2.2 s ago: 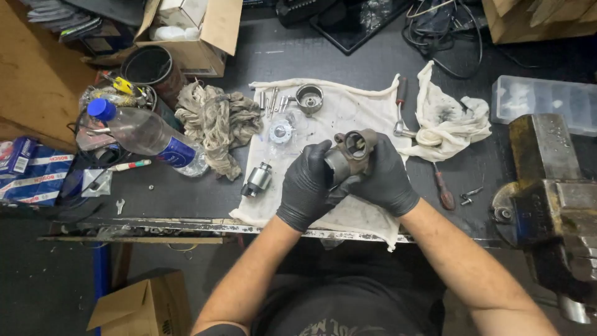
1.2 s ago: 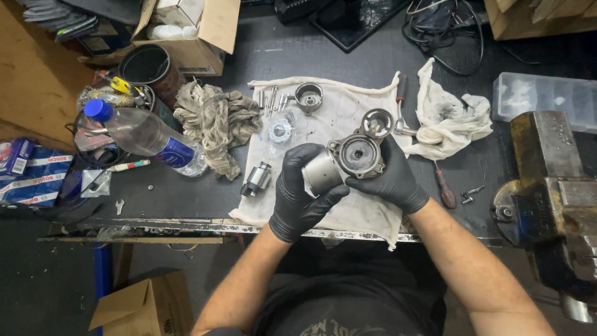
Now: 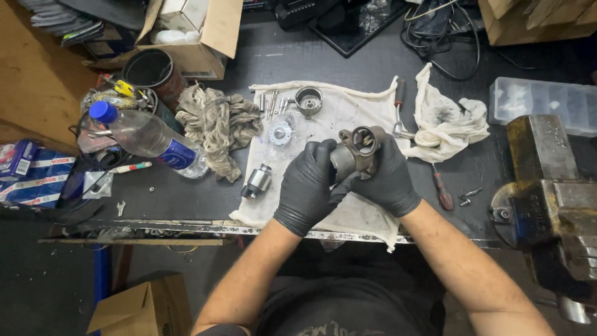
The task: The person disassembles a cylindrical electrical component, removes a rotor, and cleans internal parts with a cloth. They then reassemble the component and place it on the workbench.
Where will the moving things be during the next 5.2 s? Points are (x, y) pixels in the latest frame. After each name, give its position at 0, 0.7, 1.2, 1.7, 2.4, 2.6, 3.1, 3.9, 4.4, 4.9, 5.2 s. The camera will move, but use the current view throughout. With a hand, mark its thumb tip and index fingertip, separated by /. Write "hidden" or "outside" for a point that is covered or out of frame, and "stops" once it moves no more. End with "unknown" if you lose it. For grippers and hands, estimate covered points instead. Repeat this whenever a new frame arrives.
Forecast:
cast metal starter drive housing: (361, 149) (359, 152) (358, 151) (352, 152) (357, 155) (355, 157) (347, 153) (359, 136) (354, 143) stops
silver cylindrical motor casing: (341, 163) (340, 166) (341, 165) (333, 171) (340, 174) (339, 176) (337, 174) (354, 154) (350, 155) stops
rotor with copper commutator: hidden hidden hidden hidden hidden hidden hidden hidden (311, 170) (302, 160) (295, 159)
left hand: (351, 179)/(334, 141) (355, 174)/(328, 146) (355, 175)/(331, 144) (357, 183)/(322, 151) (357, 184)/(333, 150) (354, 190)/(331, 154) (351, 188)/(331, 156) (362, 178)/(343, 139) (323, 191)/(308, 149) (323, 181)/(297, 141) (312, 179)/(292, 132)
right hand: (337, 176)/(365, 136) (331, 176)/(359, 140) (332, 182)/(360, 143) (324, 187)/(348, 139) (333, 191)/(353, 146) (332, 197)/(346, 141) (331, 196)/(338, 140) (341, 177)/(343, 130) (347, 172)/(344, 132) (350, 165)/(341, 132) (354, 162)/(340, 133)

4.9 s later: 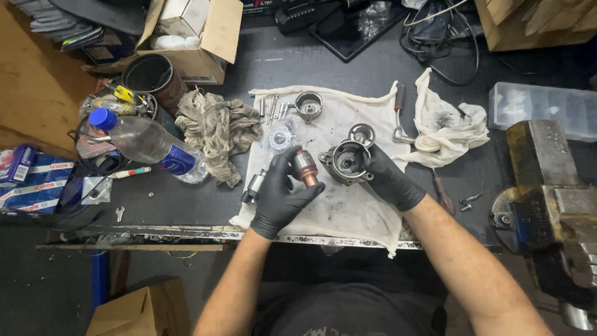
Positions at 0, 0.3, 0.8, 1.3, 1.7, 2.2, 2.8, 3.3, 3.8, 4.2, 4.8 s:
silver cylindrical motor casing: (351, 160) (349, 160) (349, 164) (349, 165) (353, 166) (354, 166) (356, 166) (356, 167) (356, 170) (346, 171) (343, 168)
rotor with copper commutator: (304, 165) (297, 165) (300, 165) (334, 169) (349, 164) (349, 162) (354, 163) (354, 164) (351, 168) (342, 170) (338, 167)
left hand: (326, 186)/(299, 146) (315, 185)/(295, 137) (310, 186)/(300, 144) (339, 183)/(335, 145) (354, 175)/(343, 153) (356, 169)/(339, 155) (352, 167)/(344, 154) (351, 172)/(337, 159) (335, 175)/(337, 158) (354, 187)/(342, 148) (354, 174)/(335, 137)
right hand: (353, 170)/(343, 136) (356, 168)/(342, 137) (359, 164)/(341, 138) (357, 166)/(342, 136) (357, 169)/(340, 137) (355, 169)/(342, 136) (356, 165)/(341, 135) (341, 176)/(343, 139) (330, 199)/(340, 148) (325, 194)/(338, 147) (320, 184)/(341, 146)

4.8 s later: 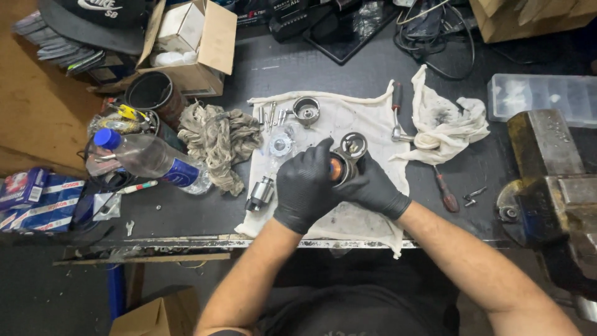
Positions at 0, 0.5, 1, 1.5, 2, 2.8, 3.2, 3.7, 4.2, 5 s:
cast metal starter drive housing: (351, 155) (349, 158) (350, 164) (351, 166) (344, 166) (342, 168) (341, 171) (325, 143) (340, 141) (345, 139)
silver cylindrical motor casing: (341, 171) (335, 175) (336, 183) (337, 185) (334, 183) (333, 184) (329, 189) (301, 163) (317, 166) (324, 162)
rotor with copper commutator: (335, 170) (328, 175) (327, 185) (328, 186) (327, 180) (327, 181) (321, 194) (313, 186) (306, 179) (310, 174)
left hand: (352, 176)/(330, 140) (362, 183)/(329, 154) (362, 189)/(338, 160) (363, 186)/(343, 161) (328, 186)/(311, 183) (327, 188)/(310, 190) (344, 198)/(321, 159) (292, 145)/(295, 149) (305, 169)/(312, 187) (316, 180)/(307, 166)
right hand: (319, 188)/(339, 149) (324, 194)/(339, 154) (328, 196)/(338, 152) (329, 204)/(332, 157) (327, 202)/(327, 158) (326, 203)/(325, 158) (318, 202)/(321, 158) (320, 169)/(330, 124) (327, 148)/(335, 122) (340, 145)/(343, 121)

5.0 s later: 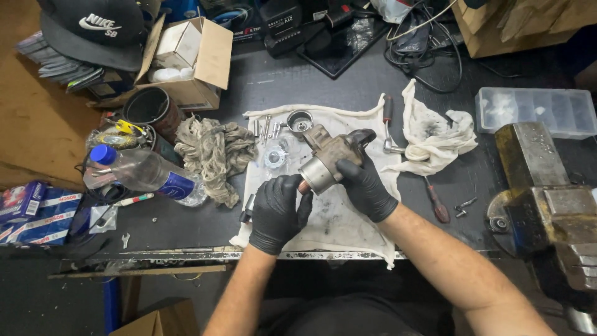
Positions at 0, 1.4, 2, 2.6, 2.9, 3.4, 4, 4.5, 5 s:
cast metal starter drive housing: (338, 151) (336, 151) (322, 157) (321, 140) (328, 140) (338, 139) (333, 147) stops
silver cylindrical motor casing: (317, 175) (317, 172) (319, 174) (328, 167) (332, 165) (336, 161) (329, 173) stops
rotor with copper commutator: (304, 187) (305, 184) (319, 175) (328, 171) (332, 171) (333, 174) (327, 188) stops
round metal brush holder: (274, 158) (274, 158) (274, 158) (274, 158) (274, 158) (274, 158) (276, 158) (292, 177) (302, 213)
small clear plastic bag: (274, 161) (274, 161) (274, 161) (274, 161) (274, 161) (274, 161) (276, 160) (292, 178) (305, 208)
left hand: (310, 192)/(300, 179) (331, 185)/(301, 159) (344, 182)/(306, 151) (334, 173)/(321, 143) (338, 172)/(328, 146) (329, 164)/(320, 137) (290, 172)/(263, 148) (290, 179)/(292, 163) (322, 222)/(313, 199)
right hand: (332, 157)/(336, 134) (333, 154)/(326, 151) (342, 158)/(309, 168) (357, 146)/(353, 153) (341, 177)/(339, 132) (337, 179)/(346, 126) (333, 193)/(340, 129) (343, 187)/(344, 163) (327, 204)/(332, 202)

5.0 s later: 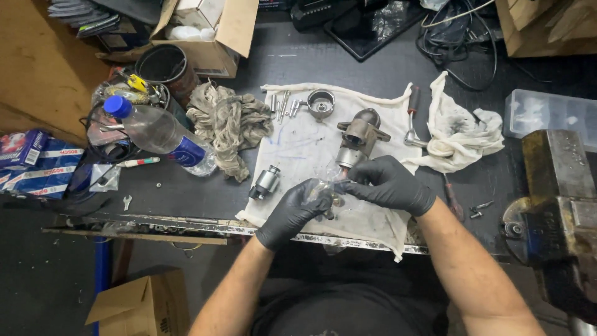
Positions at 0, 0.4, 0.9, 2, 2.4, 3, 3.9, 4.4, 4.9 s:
round metal brush holder: (320, 193) (288, 140) hidden (288, 143) (323, 184) (332, 182) (364, 166) (342, 183) (331, 189)
small clear plastic bag: (324, 189) (295, 140) hidden (293, 143) (327, 181) (328, 180) (296, 140) (278, 117) (278, 117)
left hand: (336, 205)/(327, 181) (297, 144)/(291, 131) (310, 125)/(303, 111) (286, 151)/(286, 128) (327, 193)/(315, 170) (318, 179)/(312, 164) (308, 174)/(304, 159) (297, 147)/(251, 119) (339, 188)/(334, 175)
right hand: (344, 187)/(349, 186) (360, 158)/(365, 155) (369, 143)/(380, 156) (358, 158)/(365, 163) (339, 192)/(335, 188) (349, 168)/(351, 170) (372, 130)/(370, 138) (354, 160)/(350, 158) (342, 202)/(355, 160)

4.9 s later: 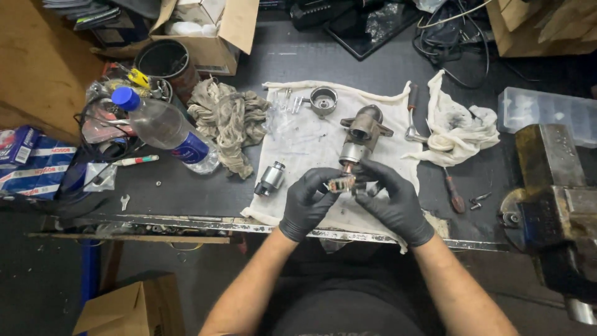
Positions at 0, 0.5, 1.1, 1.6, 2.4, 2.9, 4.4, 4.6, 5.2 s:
round metal brush holder: (341, 184) (354, 190) (354, 185) (353, 190) (354, 186) (354, 197) (330, 179) (343, 190) (347, 192)
left hand: (345, 184)/(341, 172) (351, 195)/(347, 170) (357, 200)/(348, 165) (354, 199)/(349, 173) (351, 201)/(349, 165) (359, 210)/(352, 175) (340, 192)/(321, 161) (352, 201)/(343, 168) (358, 204)/(347, 170)
right hand: (349, 198)/(361, 157) (349, 203)/(358, 173) (353, 199)/(358, 164) (357, 194)/(345, 191) (360, 194)/(350, 187) (367, 192)/(350, 181) (363, 203)/(360, 161) (355, 201)/(351, 176) (358, 201)/(355, 181)

